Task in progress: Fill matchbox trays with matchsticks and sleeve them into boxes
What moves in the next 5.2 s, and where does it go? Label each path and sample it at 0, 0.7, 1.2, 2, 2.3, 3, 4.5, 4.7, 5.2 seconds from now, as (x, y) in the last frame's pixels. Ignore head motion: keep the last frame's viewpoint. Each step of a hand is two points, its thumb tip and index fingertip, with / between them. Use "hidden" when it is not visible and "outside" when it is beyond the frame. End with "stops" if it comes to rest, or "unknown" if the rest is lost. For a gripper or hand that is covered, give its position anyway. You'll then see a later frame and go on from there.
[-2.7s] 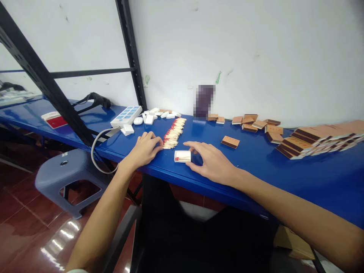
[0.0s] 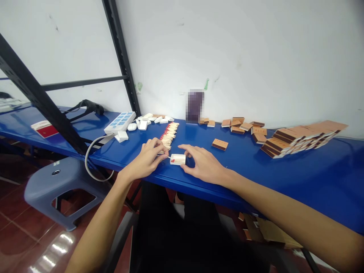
red-tipped matchstick: (168, 157) (161, 160) (162, 158) (162, 158) (167, 153) hidden hidden hidden hidden
left hand: (168, 154)/(168, 157) (160, 158)/(156, 154) (159, 154)/(157, 159) (158, 156)/(158, 159) (164, 151)/(162, 155) (157, 151)/(156, 152) (164, 151)/(161, 153) (161, 157)/(158, 157) (166, 157)/(161, 159)
right hand: (182, 165)/(177, 149) (180, 166)/(178, 161) (180, 166)/(175, 150) (179, 167)/(173, 147) (179, 167)/(174, 146) (179, 167)/(175, 157) (179, 166)/(173, 148) stops

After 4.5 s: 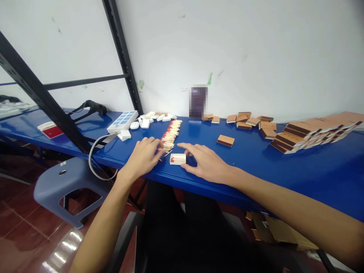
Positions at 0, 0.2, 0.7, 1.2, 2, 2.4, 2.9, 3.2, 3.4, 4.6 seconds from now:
left hand: (167, 149)/(163, 151) (163, 155)/(161, 155) (168, 155)/(164, 157) (162, 157)/(164, 158) (161, 154)/(163, 157) (167, 153)/(168, 156) (165, 152)/(163, 151) (161, 153)/(159, 157) (161, 153)/(160, 154) (159, 149)/(160, 151)
right hand: (182, 164)/(176, 146) (182, 164)/(176, 146) (183, 164)/(177, 149) (182, 164)/(176, 150) (183, 163)/(178, 146) (184, 163)/(178, 144) (183, 163)/(179, 157) (182, 164)/(180, 159) (183, 164)/(181, 160) (182, 164)/(177, 157)

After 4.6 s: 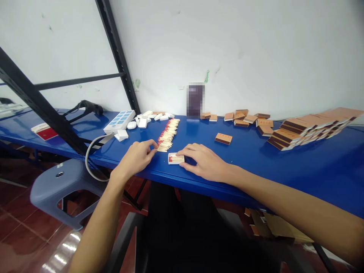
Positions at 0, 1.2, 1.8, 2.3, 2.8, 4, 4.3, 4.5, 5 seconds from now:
left hand: (157, 149)/(158, 150) (170, 153)/(171, 156) (159, 148)/(159, 148) (160, 149)/(159, 150) (159, 150)/(158, 153) (157, 146)/(159, 148) (160, 149)/(160, 150) (160, 149)/(159, 151) (160, 150)/(157, 153)
right hand: (181, 163)/(175, 156) (182, 163)/(174, 147) (181, 164)/(177, 158) (181, 164)/(176, 158) (181, 163)/(176, 156) (180, 163)/(179, 161) (181, 163)/(176, 154) (181, 162)/(175, 146) (181, 163)/(175, 145)

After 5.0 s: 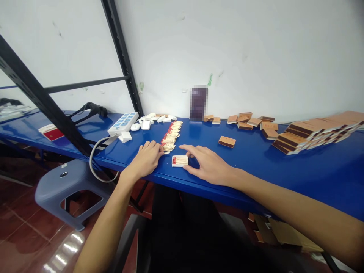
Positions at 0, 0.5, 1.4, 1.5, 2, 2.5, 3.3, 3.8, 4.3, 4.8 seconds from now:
left hand: (163, 152)/(160, 155) (178, 158)/(177, 161) (163, 150)/(163, 152) (162, 150)/(162, 152) (177, 157)/(176, 161) (164, 149)/(164, 150) (162, 151)/(163, 151) (162, 151)/(163, 152) (167, 150)/(166, 155) (169, 150)/(165, 154)
right hand: (184, 165)/(178, 148) (185, 165)/(179, 146) (185, 166)/(177, 149) (185, 166)/(177, 149) (185, 167)/(176, 149) (184, 167)/(179, 162) (184, 167)/(178, 157) (184, 167)/(178, 154) (184, 167)/(178, 153) (184, 167)/(179, 162)

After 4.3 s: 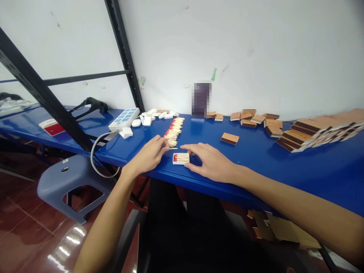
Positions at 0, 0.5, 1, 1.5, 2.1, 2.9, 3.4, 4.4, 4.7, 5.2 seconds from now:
red-tipped matchstick: hidden hidden hidden hidden hidden (167, 150) (178, 151) hidden hidden hidden
left hand: (168, 146)/(167, 151) (170, 147)/(167, 150) (170, 148)/(168, 152) (178, 157)/(175, 159) (166, 146)/(167, 147) (164, 148)/(164, 150) (174, 150)/(173, 154) (163, 148)/(163, 150) (163, 149)/(163, 154) (166, 148)/(164, 153)
right hand: (186, 164)/(179, 149) (185, 164)/(180, 158) (186, 163)/(178, 150) (186, 164)/(181, 160) (185, 164)/(180, 156) (185, 164)/(180, 155) (186, 164)/(178, 148) (185, 164)/(182, 159) (185, 164)/(181, 158) (185, 164)/(180, 155)

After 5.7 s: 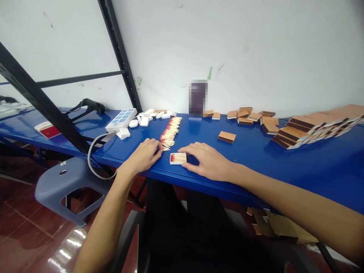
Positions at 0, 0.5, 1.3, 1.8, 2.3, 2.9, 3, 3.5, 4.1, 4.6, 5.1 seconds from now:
red-tipped matchstick: hidden hidden hidden hidden hidden hidden hidden hidden hidden (162, 148) (171, 151)
left hand: (163, 150)/(161, 153) (162, 147)/(161, 152) (178, 156)/(178, 158) (164, 151)/(162, 150) (163, 149)/(162, 152) (160, 147)/(162, 149) (160, 148)/(162, 149) (162, 145)/(161, 151) (169, 146)/(167, 150) (160, 148)/(158, 152) (170, 149)/(176, 148)
right hand: (183, 164)/(178, 155) (183, 164)/(177, 154) (183, 164)/(175, 145) (183, 163)/(177, 155) (183, 163)/(177, 155) (183, 163)/(177, 155) (183, 163)/(177, 155) (183, 163)/(176, 149) (183, 163)/(176, 148) (183, 163)/(177, 153) (183, 163)/(177, 152)

